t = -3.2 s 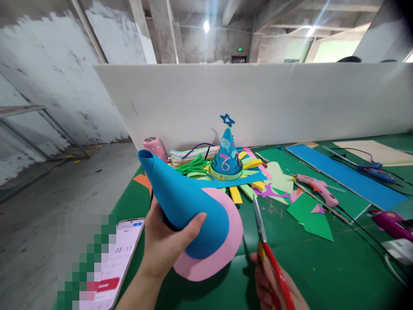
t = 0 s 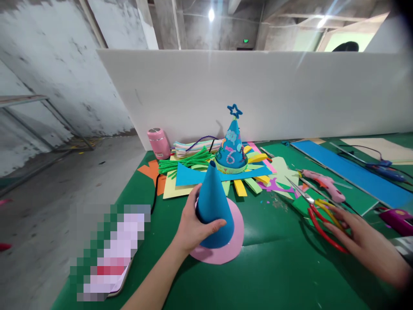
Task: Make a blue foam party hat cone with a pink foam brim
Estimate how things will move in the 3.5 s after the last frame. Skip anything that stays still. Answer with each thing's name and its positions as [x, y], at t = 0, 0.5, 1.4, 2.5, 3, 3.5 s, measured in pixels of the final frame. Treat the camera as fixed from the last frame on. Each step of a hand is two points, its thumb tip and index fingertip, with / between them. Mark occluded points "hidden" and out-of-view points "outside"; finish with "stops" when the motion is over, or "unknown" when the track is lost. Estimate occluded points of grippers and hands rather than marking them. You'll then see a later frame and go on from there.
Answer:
blue foam cone hat with pink brim: [215, 214] [213, 211] [218, 219] [213, 217] [202, 218] [202, 211]
scissors with red and yellow handles: [320, 214] [310, 213] [310, 213] [313, 208] [318, 207] [316, 234]
left hand: [222, 220]/[203, 186] [221, 221]/[206, 190] [223, 230]/[218, 195] [222, 231]/[213, 193] [214, 227]/[198, 198] [216, 214]/[192, 193]
right hand: [328, 226]/[325, 209] [222, 222]/[226, 172] [205, 222]/[215, 180] [327, 220]/[325, 210] [315, 212]/[324, 212] [299, 236]/[299, 230]

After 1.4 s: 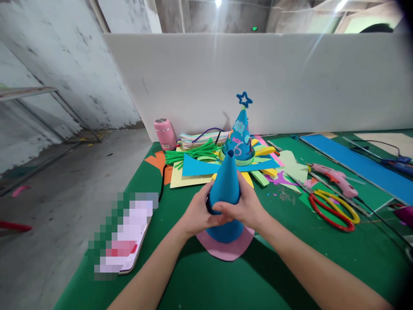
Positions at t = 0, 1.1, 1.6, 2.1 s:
blue foam cone hat with pink brim: [226, 207] [222, 204] [210, 204] [210, 198]
scissors with red and yellow handles: [323, 203] [322, 201] [328, 200] [328, 224]
left hand: [231, 217]/[225, 184] [231, 218]/[220, 181] [222, 213]/[206, 185] [224, 201]/[199, 180]
right hand: [214, 208]/[224, 168] [336, 213]/[334, 203] [324, 205]/[334, 206] [309, 226]/[308, 221]

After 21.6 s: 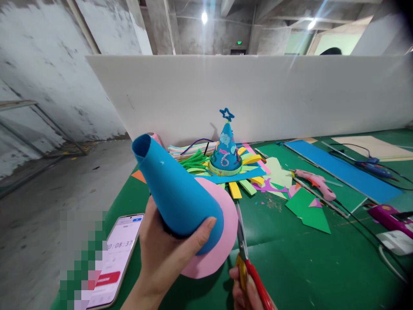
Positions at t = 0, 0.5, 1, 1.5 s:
blue foam cone hat with pink brim: [187, 207] [191, 208] [193, 237] [193, 239]
left hand: [209, 213]/[182, 192] [214, 215]/[182, 185] [195, 244]/[195, 208] [187, 254]/[185, 203]

